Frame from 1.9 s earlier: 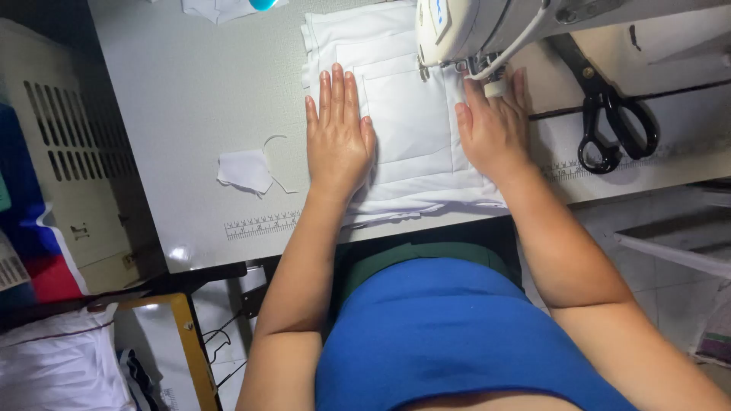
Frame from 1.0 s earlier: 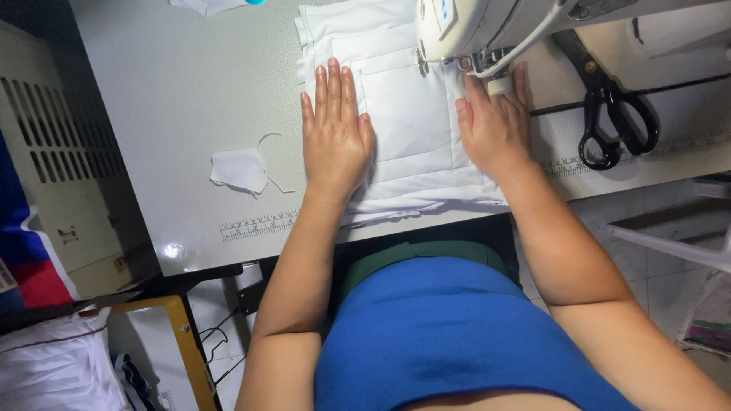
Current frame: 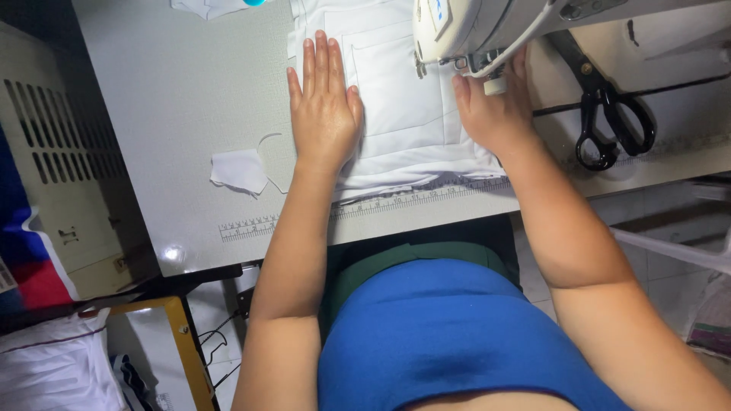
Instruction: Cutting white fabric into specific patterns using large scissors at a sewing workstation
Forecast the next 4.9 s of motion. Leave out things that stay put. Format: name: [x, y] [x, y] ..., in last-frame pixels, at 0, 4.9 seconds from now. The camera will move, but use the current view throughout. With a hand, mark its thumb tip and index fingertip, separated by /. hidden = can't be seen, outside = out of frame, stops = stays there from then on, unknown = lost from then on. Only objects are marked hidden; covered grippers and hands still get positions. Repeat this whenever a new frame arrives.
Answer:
white quilted fabric pad: [392, 85] [385, 49]
left hand: [350, 89]/[331, 40] [344, 58]/[319, 8]

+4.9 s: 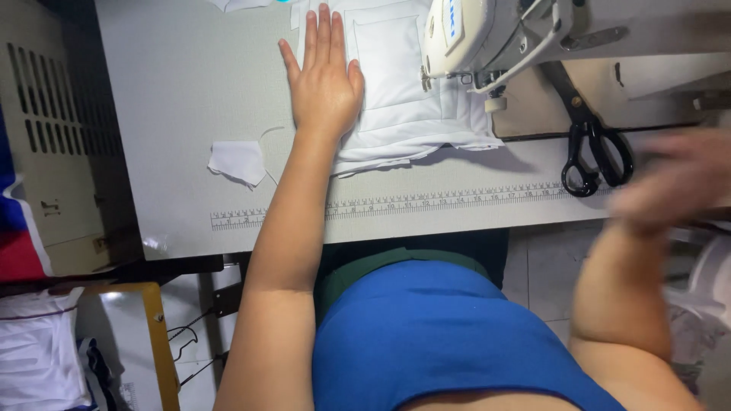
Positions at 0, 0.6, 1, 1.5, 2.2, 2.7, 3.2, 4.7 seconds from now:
white quilted fabric pad: [391, 62] [384, 113] [399, 112] [400, 114] [398, 112] [394, 115] [394, 116] [389, 106]
left hand: [352, 65]/[332, 16] [371, 105]/[361, 98] [403, 124]/[380, 76] [405, 127]/[377, 81] [371, 108]/[363, 65] [348, 127]/[334, 83] [347, 127]/[333, 83] [345, 118]/[330, 73]

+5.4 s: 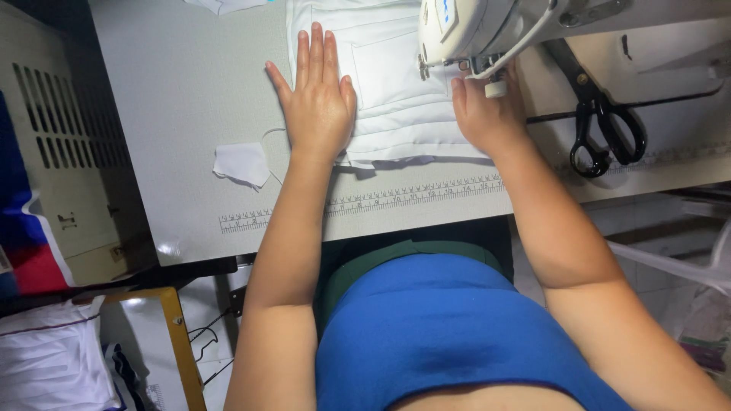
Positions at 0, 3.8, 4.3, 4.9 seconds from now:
white quilted fabric pad: [391, 66] [391, 66] [389, 68] [398, 101]
left hand: [345, 79]/[328, 32] [342, 74]/[325, 27] [342, 88]/[334, 45] [387, 107]/[388, 76]

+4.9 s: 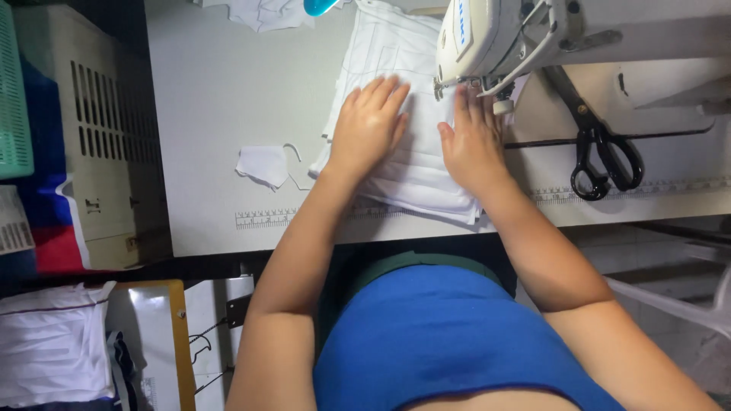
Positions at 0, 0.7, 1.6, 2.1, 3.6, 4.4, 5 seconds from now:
white quilted fabric pad: [413, 114] [422, 115] [424, 118] [424, 117] [427, 118] [426, 116] [421, 99]
left hand: [404, 118]/[407, 90] [423, 127]/[412, 80] [426, 128]/[408, 82] [425, 128]/[406, 81] [388, 129]/[373, 92] [388, 127]/[373, 88] [382, 110]/[368, 67]
right hand: [443, 127]/[461, 89] [449, 123]/[459, 88] [451, 121]/[457, 88] [451, 119]/[456, 89] [460, 141]/[474, 103] [462, 139]/[474, 102] [463, 122]/[469, 89]

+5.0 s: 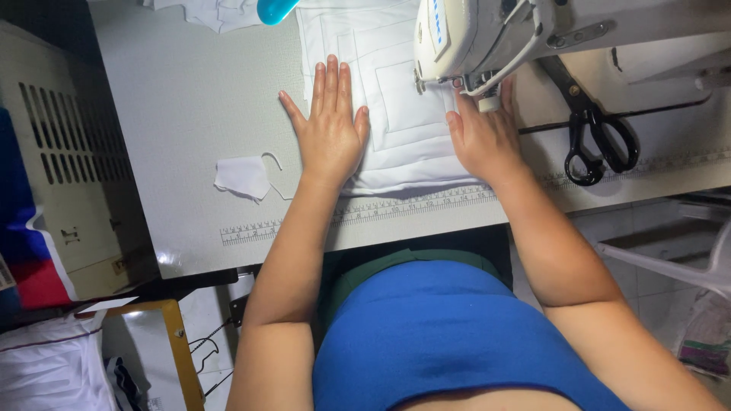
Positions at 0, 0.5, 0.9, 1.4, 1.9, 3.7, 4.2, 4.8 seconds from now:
white quilted fabric pad: [403, 95] [399, 75] [399, 74] [395, 79] [400, 71] [399, 63] [400, 62] [397, 78]
left hand: [363, 110]/[343, 64] [358, 86]/[339, 40] [353, 84]/[333, 38] [353, 85]/[332, 42] [353, 85]/[334, 41] [342, 72]/[338, 33] [345, 74]/[342, 35] [362, 106]/[356, 73]
right hand: [450, 115]/[453, 79] [446, 96]/[454, 87] stops

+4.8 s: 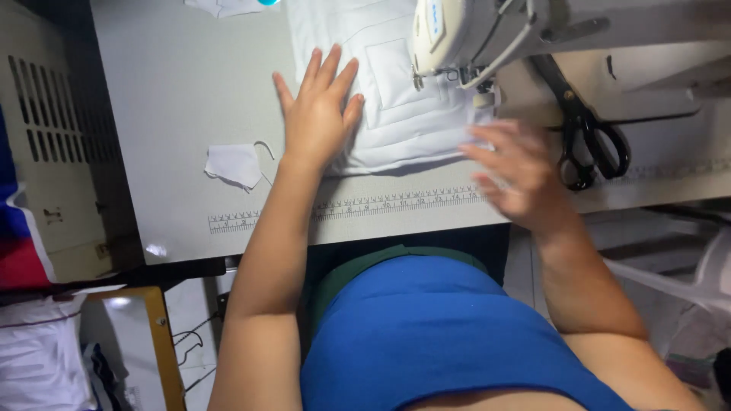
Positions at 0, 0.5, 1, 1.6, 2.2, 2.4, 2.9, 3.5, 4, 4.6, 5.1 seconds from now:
white quilted fabric pad: [395, 73] [397, 97] [395, 108] [392, 104] [395, 101] [396, 102] [394, 103] [394, 102] [394, 102] [392, 93] [390, 86]
left hand: [359, 99]/[355, 66] [381, 119]/[379, 84] [394, 131]/[378, 84] [391, 128]/[376, 83] [351, 109]/[342, 63] [346, 106]/[338, 60] [346, 107]/[338, 60] [346, 107]/[338, 60] [347, 106]/[337, 60] [344, 100]/[336, 52] [342, 91]/[333, 42]
right hand: [491, 176]/[484, 167] [430, 126]/[443, 84] [431, 123]/[439, 80] [431, 120]/[438, 78] [440, 118]/[440, 78] [443, 119]/[443, 82] [443, 120]/[444, 86] [445, 119]/[445, 88] [444, 118]/[444, 85] [443, 109]/[445, 90] [444, 99]/[453, 112]

